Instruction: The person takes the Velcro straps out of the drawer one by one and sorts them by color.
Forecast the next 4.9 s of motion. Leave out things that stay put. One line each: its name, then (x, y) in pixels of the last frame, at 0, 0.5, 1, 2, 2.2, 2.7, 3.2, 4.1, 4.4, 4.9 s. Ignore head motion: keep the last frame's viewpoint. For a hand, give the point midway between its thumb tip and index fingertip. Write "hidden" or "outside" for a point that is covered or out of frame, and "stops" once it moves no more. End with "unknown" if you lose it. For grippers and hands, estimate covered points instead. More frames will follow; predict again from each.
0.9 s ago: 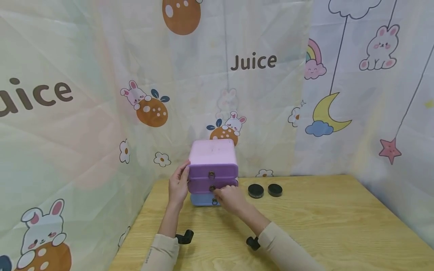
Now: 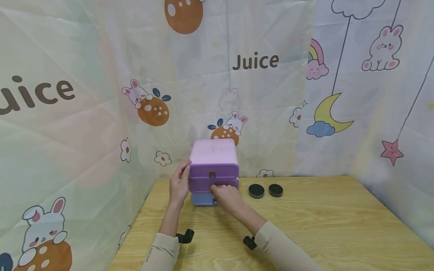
purple plastic drawer: (213, 185) (213, 186) (213, 188) (213, 190) (213, 191) (213, 194) (212, 197) (213, 200) stops
right hand: (215, 194) (212, 196) (213, 199) (214, 201) (215, 202) (215, 208) (216, 217) (213, 225) stops

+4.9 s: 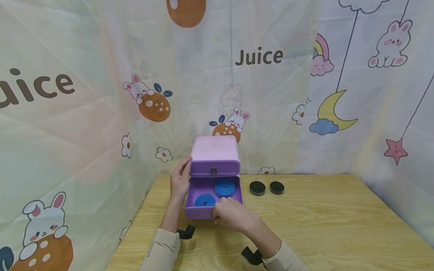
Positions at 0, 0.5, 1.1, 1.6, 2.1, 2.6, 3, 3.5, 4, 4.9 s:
blue Velcro strap roll: (224, 188) (224, 188) (224, 188) (224, 188) (222, 190) (223, 191) (222, 192) (222, 191) (228, 189) (235, 187)
right hand: (216, 225) (211, 201) (219, 195) (220, 194) (223, 196) (224, 196) (224, 196) (224, 199) (227, 196) (234, 195)

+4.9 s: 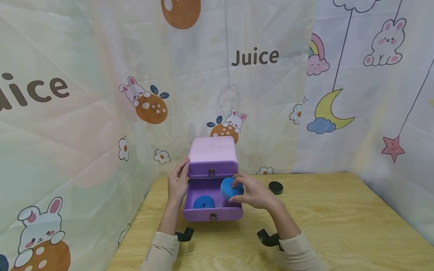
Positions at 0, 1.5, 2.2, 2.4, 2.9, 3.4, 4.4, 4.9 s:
blue Velcro strap roll: (232, 188) (259, 187) (273, 194) (276, 197) (280, 201) stops
right hand: (233, 196) (260, 193) (274, 200) (277, 203) (282, 206) (279, 201) (243, 178) (226, 191)

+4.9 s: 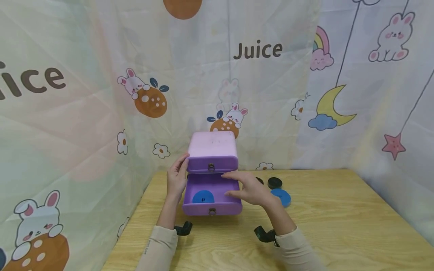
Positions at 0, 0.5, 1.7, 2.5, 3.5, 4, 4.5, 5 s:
blue Velcro strap roll: (203, 197) (203, 197) (203, 197) (203, 198) (206, 194) (206, 194) (209, 192) (215, 188)
right hand: (226, 187) (218, 192) (211, 198) (206, 201) (208, 199) (208, 199) (210, 196) (216, 194)

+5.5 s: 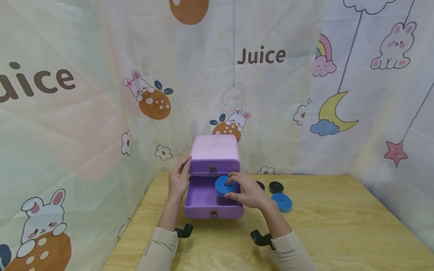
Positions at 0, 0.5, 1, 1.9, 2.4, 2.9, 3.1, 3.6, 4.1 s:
blue Velcro strap roll: (226, 186) (233, 185) (243, 183) (259, 189) (259, 199) stops
right hand: (227, 193) (234, 192) (245, 191) (258, 194) (260, 203) (261, 207) (262, 207) (262, 202) (243, 189)

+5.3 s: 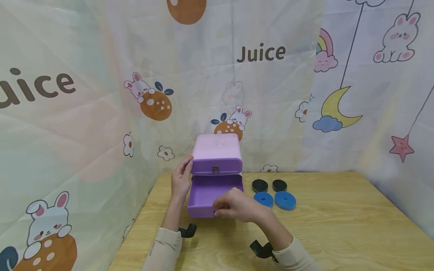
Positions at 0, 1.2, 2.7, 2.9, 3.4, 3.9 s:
purple plastic drawer: (216, 197) (217, 197) (216, 192) (216, 191) (217, 189) (217, 186)
right hand: (215, 215) (222, 235) (216, 209) (215, 206) (216, 200) (216, 196)

